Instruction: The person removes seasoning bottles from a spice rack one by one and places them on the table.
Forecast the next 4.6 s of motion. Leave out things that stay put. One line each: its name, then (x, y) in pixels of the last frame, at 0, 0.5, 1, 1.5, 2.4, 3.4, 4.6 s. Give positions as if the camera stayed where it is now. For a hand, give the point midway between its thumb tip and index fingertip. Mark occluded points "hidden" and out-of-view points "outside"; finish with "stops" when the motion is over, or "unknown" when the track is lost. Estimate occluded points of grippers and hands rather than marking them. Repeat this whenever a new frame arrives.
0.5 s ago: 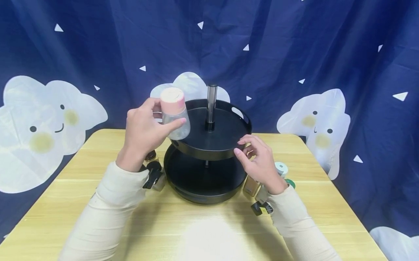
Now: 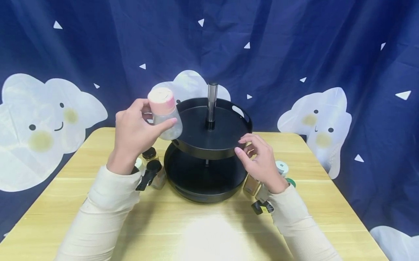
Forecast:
clear seasoning bottle with pink lid: (165, 114) (158, 118) (151, 123) (149, 135) (145, 156) (141, 169) (147, 183)
left hand: (162, 113) (156, 116) (149, 122) (144, 134) (141, 155) (137, 167) (142, 181)

